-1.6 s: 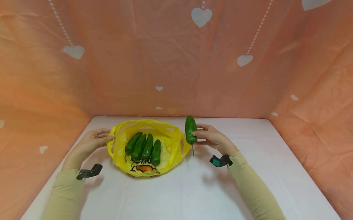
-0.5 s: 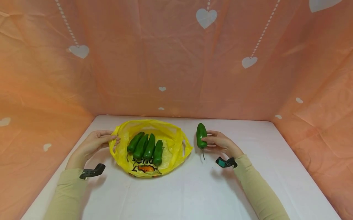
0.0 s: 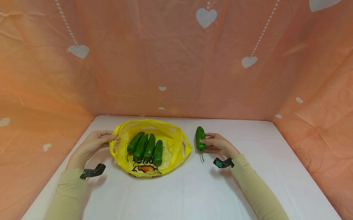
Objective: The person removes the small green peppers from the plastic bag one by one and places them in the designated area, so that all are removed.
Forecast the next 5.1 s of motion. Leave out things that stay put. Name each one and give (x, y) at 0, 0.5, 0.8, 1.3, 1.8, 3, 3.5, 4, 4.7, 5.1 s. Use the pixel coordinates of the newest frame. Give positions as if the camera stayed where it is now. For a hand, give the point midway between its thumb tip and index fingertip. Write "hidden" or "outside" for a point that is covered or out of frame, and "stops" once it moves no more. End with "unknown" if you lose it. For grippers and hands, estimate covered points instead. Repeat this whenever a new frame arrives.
right hand: (200, 139) (200, 140) (199, 141) (200, 141) (200, 141) (205, 137) (209, 133) (208, 130) (200, 131) (195, 129)

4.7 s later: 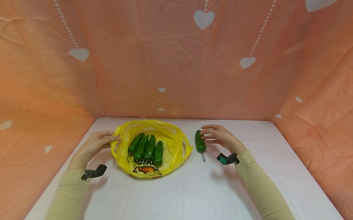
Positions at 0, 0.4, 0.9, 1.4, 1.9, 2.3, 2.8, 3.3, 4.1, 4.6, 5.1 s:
right hand: (200, 131) (195, 130) (188, 131) (182, 133) (175, 135) (169, 138) (165, 143) (162, 145) (158, 149) stops

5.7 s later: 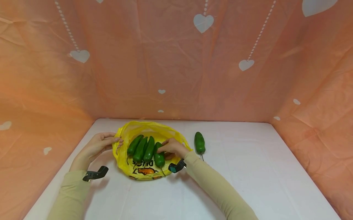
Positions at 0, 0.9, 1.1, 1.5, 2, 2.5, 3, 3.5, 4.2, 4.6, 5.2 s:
small green pepper: (159, 155) (160, 152) (161, 150) (165, 145) (174, 142) (186, 140) (199, 139) (206, 139) (210, 139) (210, 141) (210, 142)
right hand: (157, 149) (158, 147) (159, 144) (163, 140) (172, 137) (184, 134) (197, 134) (205, 134) (210, 134) (209, 137) (209, 138)

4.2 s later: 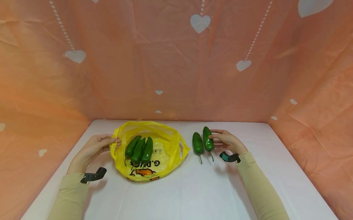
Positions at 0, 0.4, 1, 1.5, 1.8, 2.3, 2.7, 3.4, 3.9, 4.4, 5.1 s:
right hand: (208, 135) (207, 137) (207, 138) (206, 138) (206, 138) (208, 138) (210, 137) (209, 126) (195, 124) (182, 123) (163, 132)

